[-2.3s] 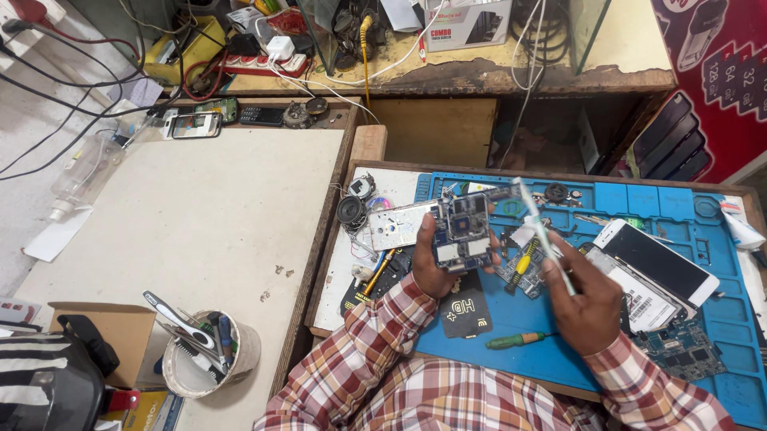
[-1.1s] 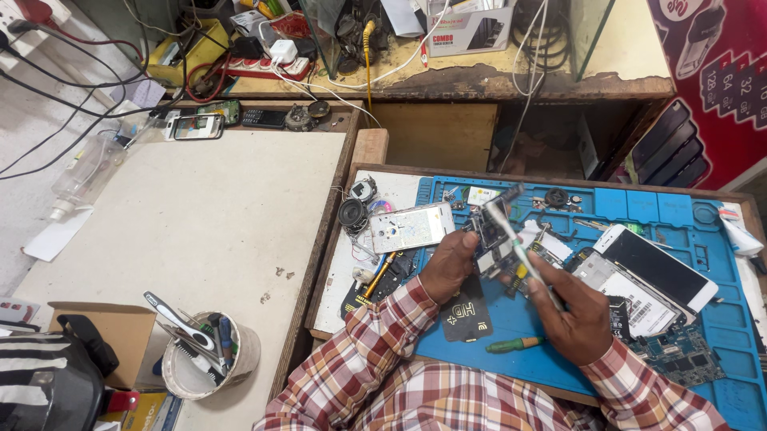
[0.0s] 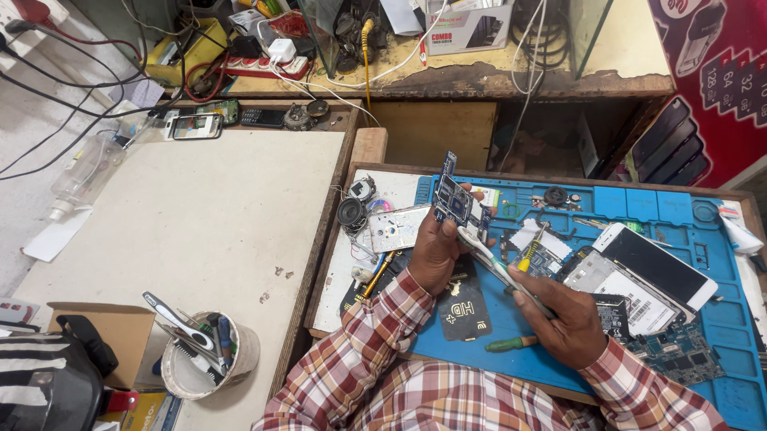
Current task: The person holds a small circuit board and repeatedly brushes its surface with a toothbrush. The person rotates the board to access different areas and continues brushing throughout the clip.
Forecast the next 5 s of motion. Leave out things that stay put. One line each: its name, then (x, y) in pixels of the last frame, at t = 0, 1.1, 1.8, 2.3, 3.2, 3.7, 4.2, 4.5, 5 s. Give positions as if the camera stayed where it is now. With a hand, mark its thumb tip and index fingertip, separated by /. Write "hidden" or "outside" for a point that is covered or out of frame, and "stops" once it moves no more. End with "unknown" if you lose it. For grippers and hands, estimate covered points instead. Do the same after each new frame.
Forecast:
small blue circuit board: (459, 210) (484, 236) (478, 232) (470, 233) (459, 230) (463, 230) (473, 235) (482, 237) (469, 219)
white and green toothbrush: (501, 272) (528, 251) (540, 241) (532, 244) (534, 243) (540, 239) (538, 242) (534, 246) (503, 268)
left hand: (452, 225)/(472, 190) (453, 241)/(503, 224) (443, 234)/(502, 220) (429, 218)/(499, 224) (414, 214)/(490, 220) (418, 213)/(493, 221) (431, 225)/(498, 223) (446, 236)/(502, 227) (449, 229)/(478, 196)
right hand: (520, 300)/(514, 268) (540, 278)/(543, 246) (547, 272)/(550, 240) (541, 274)/(544, 242) (542, 275)/(544, 242) (547, 268)/(552, 236) (548, 271)/(550, 240) (543, 276)/(544, 243) (525, 296)/(518, 267)

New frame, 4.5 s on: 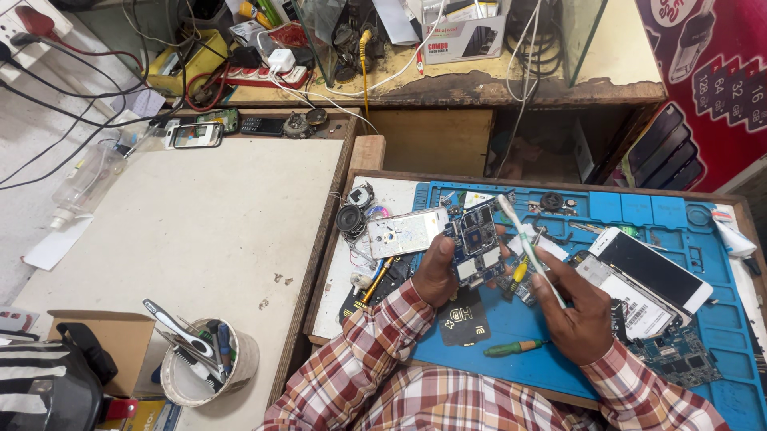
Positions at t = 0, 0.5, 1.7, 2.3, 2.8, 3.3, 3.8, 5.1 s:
small blue circuit board: (478, 242) (464, 224) (474, 229) (457, 223) (484, 241) (487, 247) (475, 241) (473, 245)
white and green toothbrush: (530, 250) (499, 273) (501, 274) (514, 258) (513, 258) (547, 238) (536, 245) (535, 247)
left hand: (442, 241)/(498, 232) (445, 234)/(474, 202) (460, 249)/(481, 210) (424, 219)/(467, 198) (455, 240)/(501, 230) (456, 250)/(510, 234) (437, 236)/(499, 227) (437, 231)/(499, 235)
right hand: (539, 280)/(539, 247) (521, 300)/(514, 271) (521, 303)/(512, 274) (525, 284)/(519, 257) (526, 287)/(524, 257) (550, 266)/(554, 237) (548, 273)/(547, 243) (541, 274)/(543, 243)

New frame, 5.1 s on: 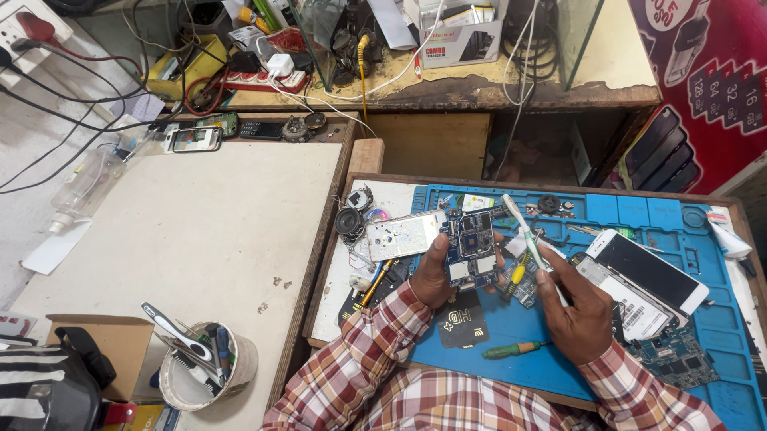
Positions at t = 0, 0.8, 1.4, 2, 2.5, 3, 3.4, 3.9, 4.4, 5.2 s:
small blue circuit board: (472, 247) (471, 249) (481, 251) (475, 234) (488, 249) (493, 249) (475, 231) (468, 227) (502, 255) (485, 244)
white and green toothbrush: (533, 249) (531, 252) (527, 257) (499, 275) (516, 263) (525, 256) (503, 272) (499, 274) (524, 259) (510, 267)
left hand: (436, 233)/(498, 237) (436, 236)/(497, 238) (453, 253)/(498, 239) (454, 252)/(487, 217) (470, 263)/(493, 226) (479, 272)/(496, 226) (463, 257)/(485, 213) (458, 244)/(476, 205) (489, 286)/(505, 237) (471, 266)/(494, 226)
right hand: (540, 276)/(542, 245) (540, 277)/(540, 247) (536, 282)/(534, 252) (519, 302)/(513, 270) (528, 290)/(523, 260) (534, 284)/(532, 253) (521, 298)/(516, 266) (519, 303)/(512, 272) (533, 290)/(530, 259) (525, 296)/(519, 265)

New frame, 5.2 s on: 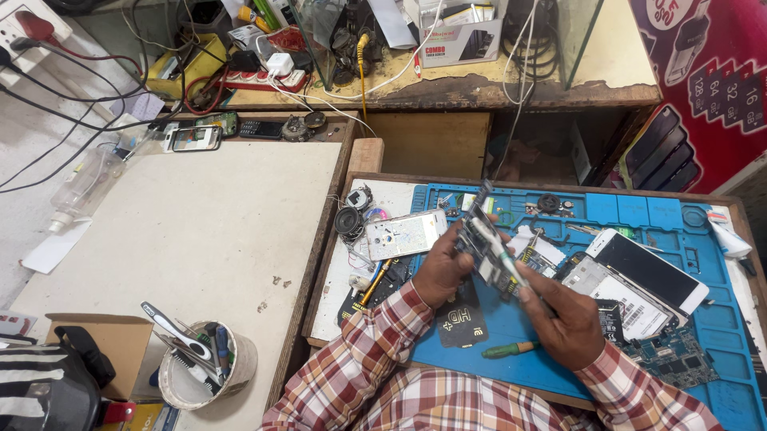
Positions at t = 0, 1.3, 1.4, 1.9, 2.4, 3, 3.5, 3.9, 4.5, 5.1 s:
small blue circuit board: (485, 242) (469, 240) (474, 244) (478, 243) (492, 245) (490, 241) (489, 242) (484, 241) (468, 236) (489, 243)
white and green toothbrush: (511, 265) (534, 245) (526, 254) (532, 250) (535, 246) (524, 257) (520, 260) (531, 251) (522, 256) (532, 248)
left hand: (471, 264)/(494, 223) (432, 232)/(494, 230) (440, 235)/(497, 235) (449, 239)/(499, 232) (471, 264)/(502, 231) (470, 260)/(496, 235) (469, 259)/(497, 225) (463, 254)/(497, 229) (446, 244)/(484, 219) (465, 244)/(504, 236)
right hand: (525, 294)/(519, 263) (539, 275)/(541, 245) (533, 281)/(531, 252) (536, 280)/(537, 247) (540, 277)/(541, 245) (531, 285)/(531, 253) (528, 287)/(527, 256) (536, 279)/(538, 246) (531, 282)/(530, 251) (537, 278)/(538, 248)

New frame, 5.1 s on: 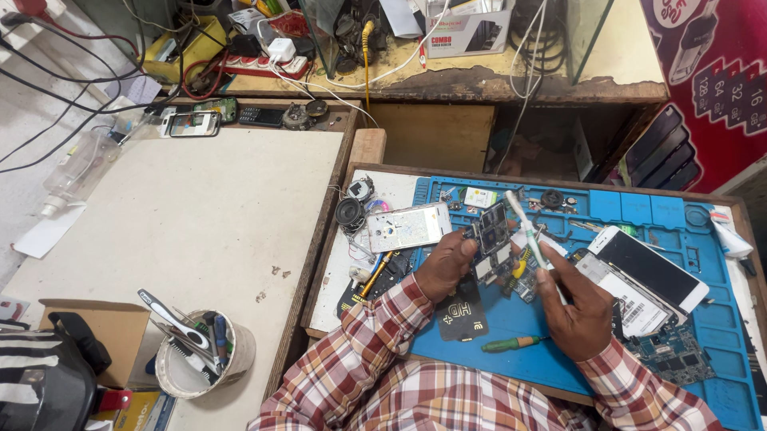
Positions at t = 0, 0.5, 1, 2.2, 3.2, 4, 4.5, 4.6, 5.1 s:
small blue circuit board: (493, 239) (484, 238) (483, 238) (494, 236) (484, 234) (498, 251) (472, 236) (463, 232) (488, 243)
white and green toothbrush: (536, 245) (532, 249) (530, 251) (531, 250) (512, 264) (517, 260) (528, 254) (529, 252) (519, 256)
left hand: (469, 240)/(507, 233) (457, 228)/(505, 228) (454, 226)/(505, 226) (475, 251)/(500, 232) (481, 260)/(488, 202) (494, 282)/(508, 220) (438, 232)/(493, 223) (427, 220)/(489, 215) (461, 223)/(503, 229)
right hand: (540, 276)/(542, 245) (540, 277)/(540, 248) (539, 278)/(539, 246) (538, 279)/(539, 246) (525, 291)/(522, 259) (529, 289)/(525, 257) (536, 282)/(540, 247) (538, 281)/(542, 247) (530, 285)/(530, 252)

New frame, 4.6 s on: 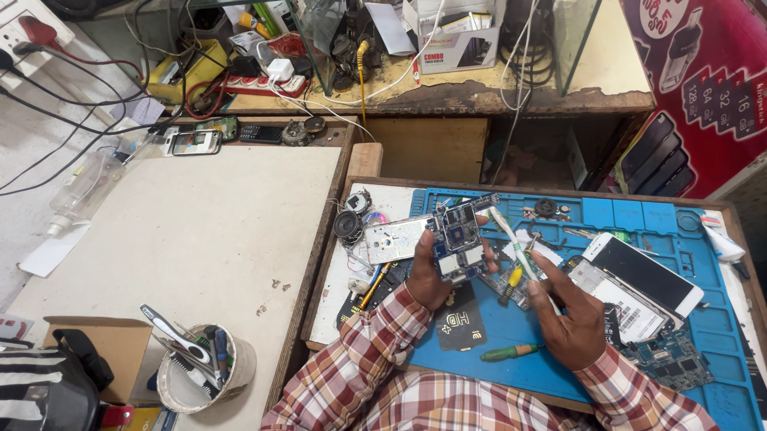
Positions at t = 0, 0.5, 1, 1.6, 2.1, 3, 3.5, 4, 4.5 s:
small blue circuit board: (459, 241) (484, 251) (478, 235) (486, 249) (488, 251) (461, 242) (486, 257) (466, 239) (459, 222)
white and green toothbrush: (524, 260) (515, 264) (504, 269) (511, 266) (515, 269) (487, 284) (508, 275) (513, 265) (501, 277)
left hand: (423, 230)/(484, 224) (456, 232)/(499, 237) (452, 237)/(491, 218) (460, 249)/(498, 240) (460, 244)/(504, 232) (424, 227)/(487, 233) (458, 252)/(504, 241) (465, 261)/(459, 200) (473, 254)/(458, 193)
right hand: (534, 288)/(536, 254) (526, 292)/(525, 260) (522, 295)/(517, 262) (526, 288)/(526, 257) (527, 296)/(524, 265) (509, 311)/(499, 281) (519, 303)/(515, 270) (525, 293)/(520, 260) (518, 302)/(511, 270)

